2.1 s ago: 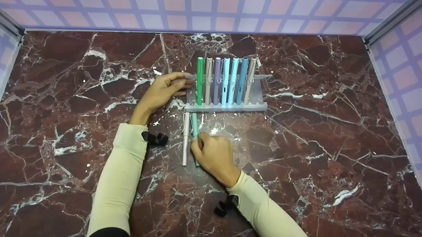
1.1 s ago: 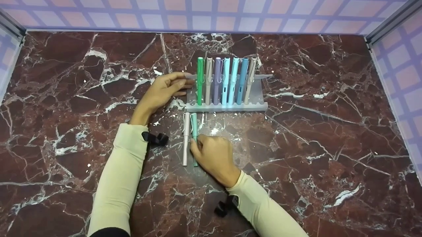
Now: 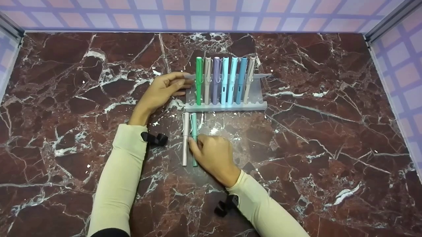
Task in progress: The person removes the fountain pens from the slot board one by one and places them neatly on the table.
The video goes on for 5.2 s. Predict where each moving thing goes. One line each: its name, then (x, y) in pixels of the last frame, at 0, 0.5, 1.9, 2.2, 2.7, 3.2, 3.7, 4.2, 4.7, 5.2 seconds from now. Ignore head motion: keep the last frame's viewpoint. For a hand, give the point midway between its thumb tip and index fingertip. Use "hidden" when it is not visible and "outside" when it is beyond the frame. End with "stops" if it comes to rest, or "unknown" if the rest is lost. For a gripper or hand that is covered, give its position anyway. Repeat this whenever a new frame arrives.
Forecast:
right hand: (195, 142) (200, 138) (238, 109) (242, 107) (249, 100) (250, 95) (247, 93) stops

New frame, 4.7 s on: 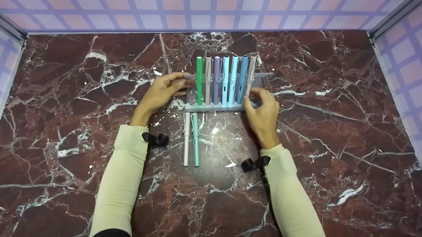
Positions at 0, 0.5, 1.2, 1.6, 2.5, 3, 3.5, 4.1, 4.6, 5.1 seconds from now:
pale beige fountain pen: (250, 80) (250, 80) (252, 80) (251, 80) (257, 80) (260, 80) (263, 81) (266, 81) (264, 84) (255, 87)
right hand: (245, 91) (245, 92) (246, 93) (246, 93) (250, 90) (252, 89) (255, 89) (257, 91) (253, 95) (247, 99)

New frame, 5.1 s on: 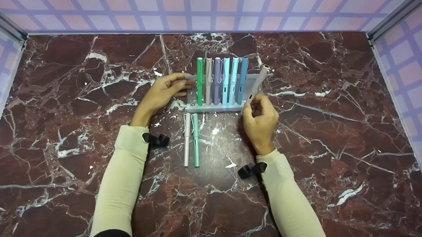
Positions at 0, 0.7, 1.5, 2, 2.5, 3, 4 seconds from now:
pale beige fountain pen: (255, 88) (251, 90) (247, 91) (243, 93) (241, 94) (238, 96) (232, 98)
right hand: (248, 100) (244, 102) (240, 104) (237, 105) (235, 107) (233, 108) (227, 111)

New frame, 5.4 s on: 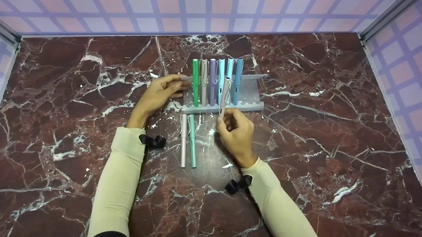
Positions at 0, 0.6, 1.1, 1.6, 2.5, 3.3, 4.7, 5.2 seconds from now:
pale beige fountain pen: (224, 101) (220, 104) (217, 108) (216, 109) (221, 118) (220, 117) (210, 131) (206, 139)
right hand: (219, 114) (216, 117) (214, 120) (212, 120) (212, 123) (209, 123) (208, 134) (206, 140)

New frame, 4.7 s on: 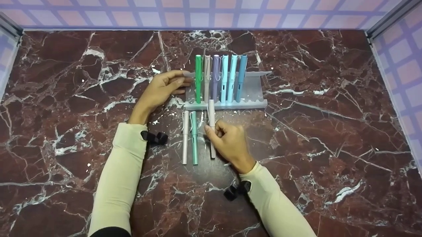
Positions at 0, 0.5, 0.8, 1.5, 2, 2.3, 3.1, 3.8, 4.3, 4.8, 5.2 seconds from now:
pale beige fountain pen: (212, 128) (208, 136) stops
right hand: (210, 131) (208, 137) (208, 137) (206, 140) (217, 124) (231, 109) (242, 91) (237, 91) stops

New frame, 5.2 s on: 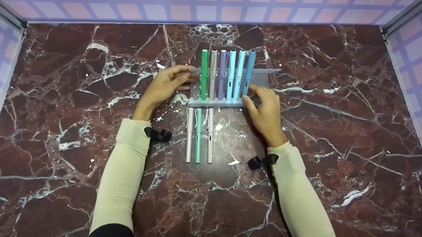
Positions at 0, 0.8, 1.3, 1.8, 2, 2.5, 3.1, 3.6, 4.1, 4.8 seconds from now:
dark blue fountain pen: (249, 75) (249, 75) (249, 75) (250, 75) (251, 75) (254, 76) (255, 78) (257, 77) (263, 78) (267, 79)
right hand: (243, 89) (242, 90) (243, 91) (243, 91) (244, 91) (245, 90) (245, 90) (247, 89) (251, 87) (254, 88)

